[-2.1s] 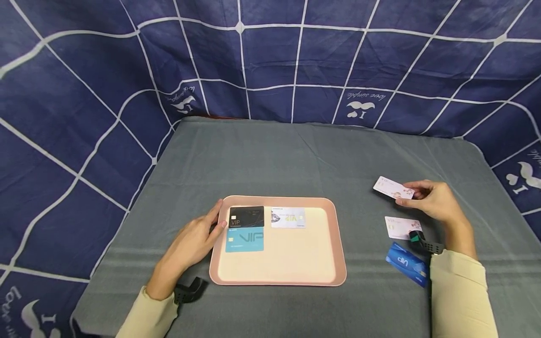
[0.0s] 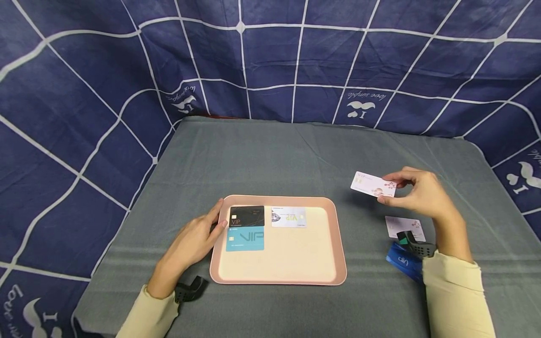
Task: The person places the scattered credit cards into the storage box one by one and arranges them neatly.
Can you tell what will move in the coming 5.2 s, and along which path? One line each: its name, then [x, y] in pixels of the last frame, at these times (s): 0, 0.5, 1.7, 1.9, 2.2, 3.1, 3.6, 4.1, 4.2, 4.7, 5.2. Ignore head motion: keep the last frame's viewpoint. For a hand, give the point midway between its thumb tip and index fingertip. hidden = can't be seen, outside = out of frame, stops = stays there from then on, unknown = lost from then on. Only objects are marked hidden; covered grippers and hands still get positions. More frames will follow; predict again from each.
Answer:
pink floral VIP card: [374, 186] [364, 188] [342, 197] [337, 198] [332, 200] [315, 209] [309, 215] [301, 218] [300, 218] [296, 218] [288, 221]
right hand: [383, 193] [372, 194] [350, 202] [345, 203] [339, 205] [320, 215] [313, 219] [306, 222] [306, 222] [301, 222] [293, 225]

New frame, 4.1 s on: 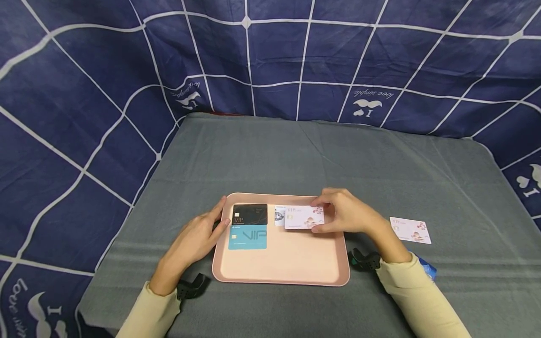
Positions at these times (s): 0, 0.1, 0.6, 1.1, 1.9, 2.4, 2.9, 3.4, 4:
pink floral VIP card: [304, 218] [304, 218] [300, 218] [292, 221] [291, 231] [294, 236] stops
right hand: [309, 222] [309, 222] [305, 222] [297, 225] [296, 234] [303, 244] stops

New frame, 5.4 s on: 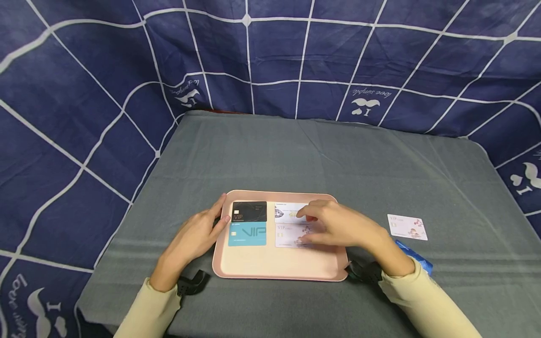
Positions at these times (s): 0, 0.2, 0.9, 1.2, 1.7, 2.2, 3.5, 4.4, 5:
right hand: [298, 232] [305, 231] [329, 232] [345, 231] [378, 230] [392, 244] [417, 271] stops

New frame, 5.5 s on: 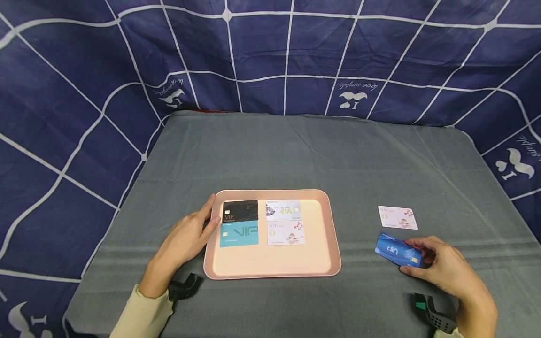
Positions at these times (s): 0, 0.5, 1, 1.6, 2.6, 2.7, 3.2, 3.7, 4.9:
dark blue VIP card: [398, 251] [395, 247] [393, 243] [391, 240] [365, 226] [359, 227] [338, 229] [325, 229] [298, 224]
right hand: [405, 261] [403, 258] [400, 254] [399, 250] [372, 237] [367, 238] [345, 239] [330, 237] [303, 230]

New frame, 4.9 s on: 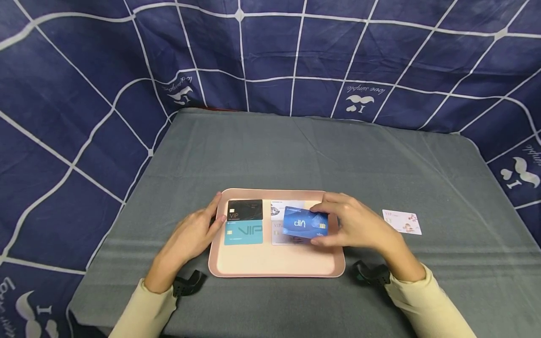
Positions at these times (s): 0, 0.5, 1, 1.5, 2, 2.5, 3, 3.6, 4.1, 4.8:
dark blue VIP card: [305, 223] [296, 220] [284, 217] [272, 223] [265, 226] [255, 237] [249, 245] [245, 251] [242, 256] [241, 259]
right hand: [309, 231] [300, 228] [288, 224] [274, 230] [267, 233] [258, 242] [250, 250] [246, 255] [244, 262] [248, 264]

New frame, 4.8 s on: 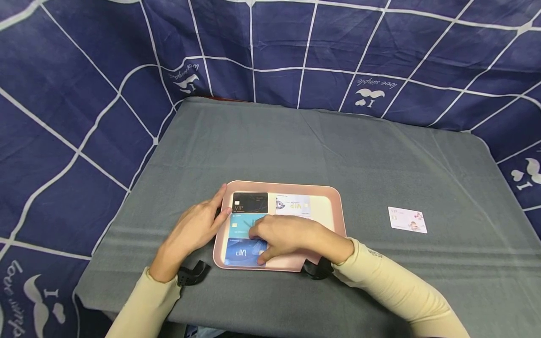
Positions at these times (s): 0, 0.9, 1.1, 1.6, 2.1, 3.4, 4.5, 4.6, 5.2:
right hand: [253, 257] [270, 238] [276, 232] [298, 219] [334, 209] [401, 218] [421, 223] stops

